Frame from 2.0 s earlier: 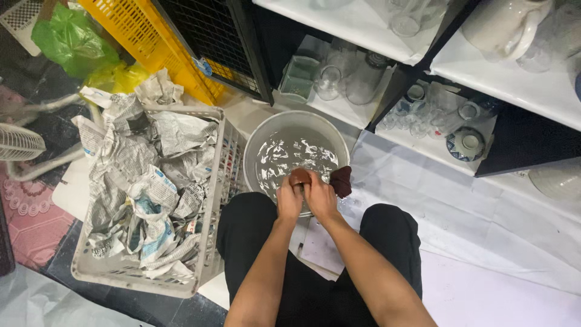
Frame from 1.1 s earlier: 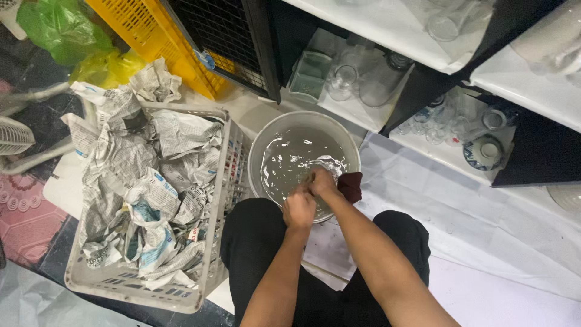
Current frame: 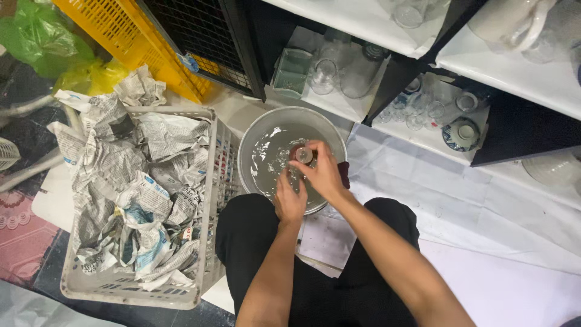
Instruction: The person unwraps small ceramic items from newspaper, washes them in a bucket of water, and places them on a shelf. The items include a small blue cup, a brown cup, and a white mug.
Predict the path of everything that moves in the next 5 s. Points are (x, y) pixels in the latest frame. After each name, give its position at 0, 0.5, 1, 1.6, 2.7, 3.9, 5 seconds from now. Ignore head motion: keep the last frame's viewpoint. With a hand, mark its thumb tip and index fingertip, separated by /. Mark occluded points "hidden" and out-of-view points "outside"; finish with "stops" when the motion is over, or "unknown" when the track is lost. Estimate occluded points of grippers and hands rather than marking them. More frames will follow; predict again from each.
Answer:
small brown ceramic cup: (303, 155) (306, 168) (311, 168) (313, 149) (348, 90) (356, 87) (356, 87)
left hand: (301, 180)/(286, 167) (313, 183)/(286, 165) (313, 183)/(286, 165) (313, 180)/(286, 167) (311, 179)/(286, 168) (217, 192)/(212, 180) (201, 209)/(188, 202)
right hand: (290, 164)/(309, 146) (296, 170)/(307, 151) (299, 169)/(311, 154) (316, 139)/(322, 136) (327, 93)/(360, 85) (228, 182)/(224, 170) (186, 207)/(186, 204)

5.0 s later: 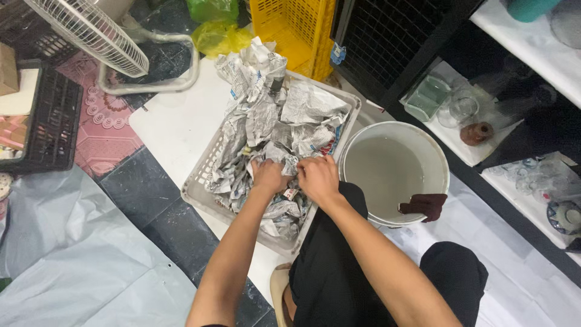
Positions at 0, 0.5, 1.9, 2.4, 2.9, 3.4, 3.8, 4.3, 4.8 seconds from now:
newspaper wrapper with green and red print: (283, 169) (286, 173) (405, 250) (406, 263) (410, 264) (406, 267) (416, 272) (412, 265) (412, 266)
left hand: (293, 179)/(282, 169) (293, 196)/(286, 181) (394, 223)/(403, 218) (403, 239)/(412, 231) (385, 231)/(411, 231) (391, 231)/(411, 233) (393, 230)/(413, 233) (413, 250)/(415, 235) (413, 248)/(411, 233)
right hand: (301, 171)/(300, 168) (302, 193)/(293, 167) (408, 263)/(421, 252) (430, 260)/(423, 245) (421, 272)/(426, 260) (415, 272)/(416, 262) (443, 263)/(441, 255) (437, 239)/(431, 233) (439, 240)/(438, 234)

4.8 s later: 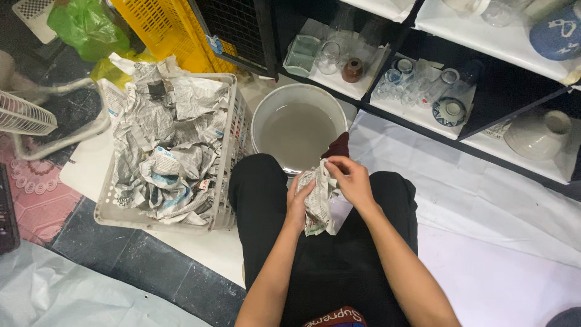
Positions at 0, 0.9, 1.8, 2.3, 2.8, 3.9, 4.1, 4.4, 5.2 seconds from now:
small white ceramic cup: hidden hidden hidden (310, 183) (307, 188) (316, 180) (313, 176) (313, 179) (334, 165)
newspaper wrapper with green and red print: (317, 197) (314, 188) (318, 185) (311, 172) (301, 191) (230, 173) (190, 181) (186, 178) (175, 198)
left hand: (312, 182)/(312, 171) (306, 184)/(305, 172) (310, 184)/(309, 172) (278, 177)/(306, 171) (289, 168)/(316, 166) (208, 175)/(206, 171) (174, 177)/(162, 185) (180, 185)/(167, 174) (211, 163)/(207, 154)
right hand: (328, 166)/(327, 162) (334, 189)/(319, 172) (335, 154)/(334, 148) (310, 196)/(313, 183) (310, 195)/(308, 182) (330, 170)/(330, 162) (326, 166)/(327, 159) (323, 171)/(324, 166) (343, 168)/(347, 161)

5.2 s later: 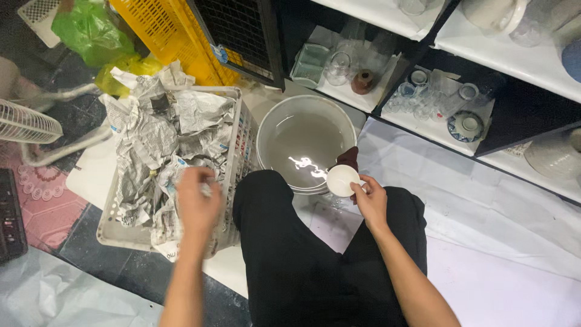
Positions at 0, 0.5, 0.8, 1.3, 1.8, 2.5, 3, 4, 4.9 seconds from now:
small white ceramic cup: (342, 180) (326, 146) (305, 145) (300, 150) (299, 159) (311, 149) (310, 154) (310, 159) (308, 163)
left hand: (216, 185)/(211, 175) (316, 169)/(309, 177) (315, 171)/(309, 181) (315, 171)/(309, 181) (315, 171)/(310, 181) (322, 171)/(299, 154) (319, 167)/(300, 147) (322, 169)/(296, 151) (303, 168)/(304, 170)
right hand: (352, 184)/(356, 176) (335, 152)/(341, 141) (312, 145)/(315, 133) (308, 155)/(307, 142) (308, 156)/(310, 148) (322, 147)/(325, 141) (320, 149)/(319, 141) (316, 154)/(318, 149) (314, 153)/(316, 151)

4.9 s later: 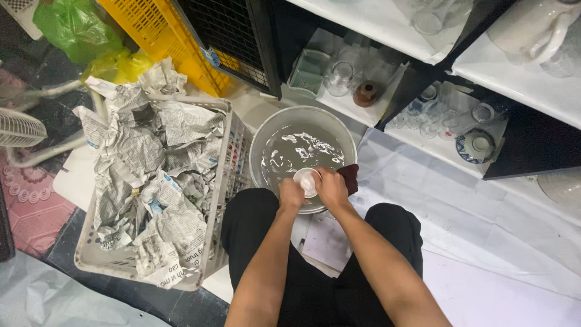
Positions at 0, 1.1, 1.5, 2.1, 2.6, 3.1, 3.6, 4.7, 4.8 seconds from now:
small white ceramic cup: (307, 183) (306, 184) (306, 183) (297, 176) (303, 175) (302, 173) (298, 178) (302, 175) (302, 175)
left hand: (301, 186)/(302, 188) (303, 190)/(307, 175) (299, 188)/(294, 173) (289, 179)/(286, 169) (292, 171)/(291, 166) (295, 180)/(292, 166) (295, 184)/(296, 170) (297, 184)/(301, 165) (299, 180)/(302, 162)
right hand: (313, 174)/(316, 171) (315, 178)/(312, 170) (311, 176)/(313, 173) (308, 192)/(307, 184) (307, 196)/(305, 191) (304, 192)/(303, 186) (299, 196)/(299, 182) (299, 193)/(303, 186) (299, 192)/(305, 185)

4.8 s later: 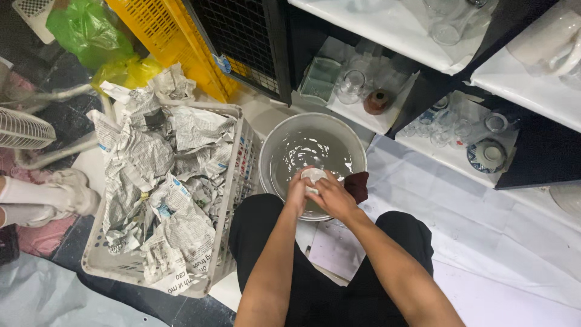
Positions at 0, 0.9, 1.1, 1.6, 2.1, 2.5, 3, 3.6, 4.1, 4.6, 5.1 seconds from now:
small white ceramic cup: (313, 180) (321, 181) (316, 182) (312, 195) (315, 195) (313, 194) (315, 198) (316, 199) (316, 192) (318, 187) (314, 190)
left hand: (310, 185)/(312, 167) (310, 167)/(319, 175) (308, 169)/(318, 176) (307, 183)/(310, 187) (311, 185)/(316, 184) (322, 182)/(307, 193) (322, 195)/(309, 195) (321, 191)/(304, 187) (323, 194)/(312, 195) (324, 190)/(319, 184) (319, 188)/(309, 187)
right hand: (310, 197)/(316, 190) (319, 180)/(324, 165) (317, 179)/(323, 165) (331, 182)/(325, 172) (330, 182)/(324, 177) stops

